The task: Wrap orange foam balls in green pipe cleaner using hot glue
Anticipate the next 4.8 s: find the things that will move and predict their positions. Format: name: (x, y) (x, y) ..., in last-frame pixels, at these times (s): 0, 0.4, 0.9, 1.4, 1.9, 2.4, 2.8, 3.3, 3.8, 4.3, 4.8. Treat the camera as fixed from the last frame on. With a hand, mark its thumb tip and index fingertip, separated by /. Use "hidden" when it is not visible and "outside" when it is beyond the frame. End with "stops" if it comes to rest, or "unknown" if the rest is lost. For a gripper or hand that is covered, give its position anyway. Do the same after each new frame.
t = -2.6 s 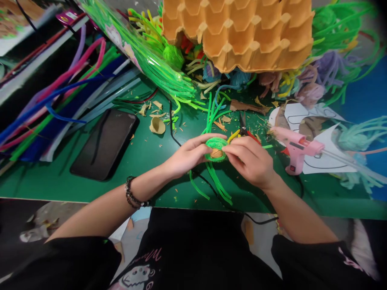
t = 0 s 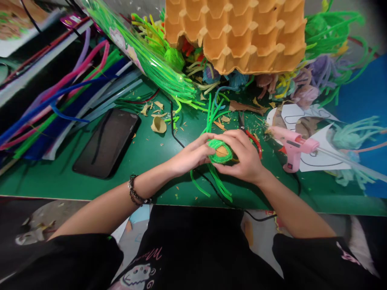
orange ball wrapped in green pipe cleaner: (220, 151) (218, 159) (218, 153) (216, 148) (213, 144) (215, 144) (214, 145) (213, 144) stops
left hand: (217, 151)/(220, 140) (216, 156)/(216, 158) (216, 153)/(229, 144) (214, 148)/(219, 140) (211, 144)/(214, 139) (213, 143)/(219, 140) (210, 146)/(217, 138) (210, 146)/(214, 136) (210, 144)/(218, 134) (209, 144)/(218, 134) (209, 144)/(221, 136)
right hand: (213, 160)/(211, 137) (216, 166)/(207, 147) (212, 165)/(214, 135) (214, 157)/(213, 138) (214, 155)/(215, 139) (217, 154)/(215, 139) (217, 158)/(221, 128) (230, 142)/(233, 142) (232, 140)/(233, 139) (227, 145)/(228, 145) (225, 146)/(230, 147)

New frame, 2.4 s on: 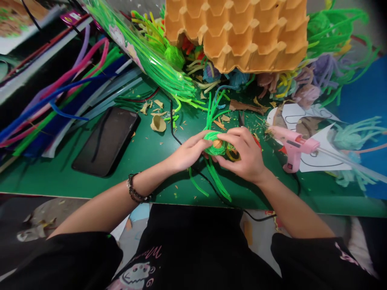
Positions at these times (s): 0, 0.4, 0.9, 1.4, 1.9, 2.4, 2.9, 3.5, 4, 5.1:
right hand: (216, 154)/(215, 138) (216, 157)/(220, 128) (230, 142)/(232, 142) (231, 139)/(233, 139) (227, 144)/(227, 144) (225, 146)/(229, 147) (224, 147)/(232, 148) (230, 140)/(226, 140) (224, 146)/(227, 147) (231, 142)/(230, 140)

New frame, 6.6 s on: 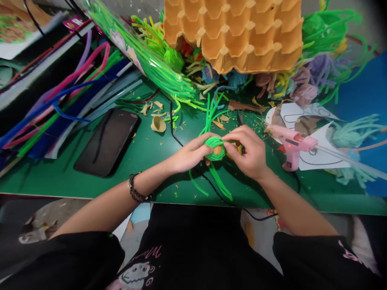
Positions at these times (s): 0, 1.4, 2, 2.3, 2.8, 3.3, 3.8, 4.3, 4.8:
left hand: (214, 149)/(222, 143) (213, 150)/(222, 146) (209, 152)/(221, 137) (209, 151)/(222, 133) (212, 150)/(215, 134) (213, 155)/(223, 136) (220, 163)/(229, 142) (213, 156)/(226, 139) (210, 154)/(224, 136)
right hand: (224, 144)/(221, 143) (226, 144)/(222, 143) (230, 141)/(223, 143) (216, 171)/(204, 170) (264, 185)/(266, 185) (264, 168)/(264, 172) (222, 162)/(224, 168) (256, 160)/(255, 167) (271, 163)/(256, 169)

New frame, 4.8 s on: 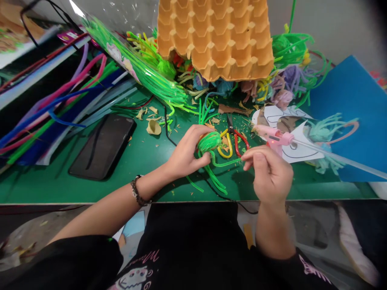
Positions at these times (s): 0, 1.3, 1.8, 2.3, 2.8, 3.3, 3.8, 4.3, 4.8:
orange ball wrapped in green pipe cleaner: (209, 143) (206, 134) (209, 135) (212, 141) stops
pink hot glue gun: (275, 138) (284, 137) (294, 147) (286, 147) (271, 148) (269, 149) (271, 150) (274, 149) (281, 153)
left hand: (204, 151)/(215, 134) (207, 142)/(210, 125) (209, 142)/(213, 123) (212, 145)/(216, 134) (214, 146)/(219, 136) (214, 147)/(218, 135) (214, 148)/(217, 134) (213, 147)/(217, 134) (213, 145)/(217, 132)
right hand: (256, 153)/(244, 160) (272, 147)/(284, 139) (260, 150)/(269, 158) (253, 154)/(263, 160) (246, 154)/(257, 164) (250, 157)/(260, 168) (255, 159)/(265, 169) (259, 160)/(268, 169) (260, 154)/(270, 161)

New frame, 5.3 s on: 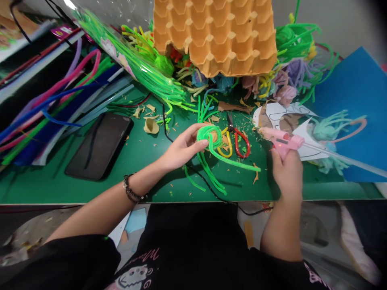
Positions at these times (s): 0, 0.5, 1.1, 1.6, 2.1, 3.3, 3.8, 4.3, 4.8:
orange ball wrapped in green pipe cleaner: (209, 138) (208, 140) (210, 144) (212, 148) (213, 150) (210, 152) (210, 152) (212, 152) (210, 139)
left hand: (210, 141)/(212, 129) (213, 146)/(209, 133) (217, 159)/(208, 132) (217, 163)/(211, 136) (218, 165)/(215, 139) (207, 154)/(222, 140) (206, 154)/(220, 145) (207, 156)/(219, 143) (207, 143)/(208, 130)
right hand: (273, 149)/(280, 145) (281, 160)/(287, 171) (225, 155)/(225, 151) (227, 150)/(224, 154) (228, 148)/(228, 151) (224, 152)/(218, 152) (224, 155)/(214, 153) (224, 158)/(221, 150) (231, 147)/(239, 144)

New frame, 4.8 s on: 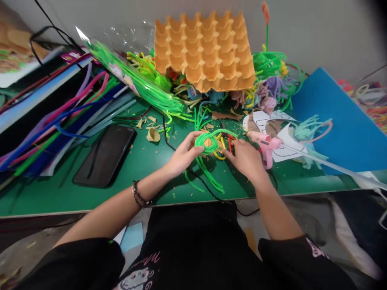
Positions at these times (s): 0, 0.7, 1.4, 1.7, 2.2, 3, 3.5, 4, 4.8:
orange ball wrapped in green pipe cleaner: (207, 143) (193, 128) (196, 129) (198, 133) (201, 137) (200, 133) (201, 134) (202, 135) (200, 137)
scissors with red and yellow handles: (226, 143) (238, 137) (219, 149) (218, 150) (218, 151) (225, 150) (228, 152) stops
left hand: (205, 146)/(205, 136) (192, 131)/(190, 121) (196, 133)/(194, 121) (201, 139)/(199, 123) (205, 143)/(202, 128) (203, 140)/(196, 126) (205, 143)/(199, 125) (206, 145)/(200, 127) (204, 145)/(200, 131)
right hand: (225, 150)/(232, 148) (239, 143)/(238, 139) (217, 162)/(223, 152) (213, 161)/(222, 153) (212, 158)/(220, 150) (224, 152)/(230, 156) (224, 154)/(235, 156) (227, 154)/(238, 154) (231, 156)/(240, 153)

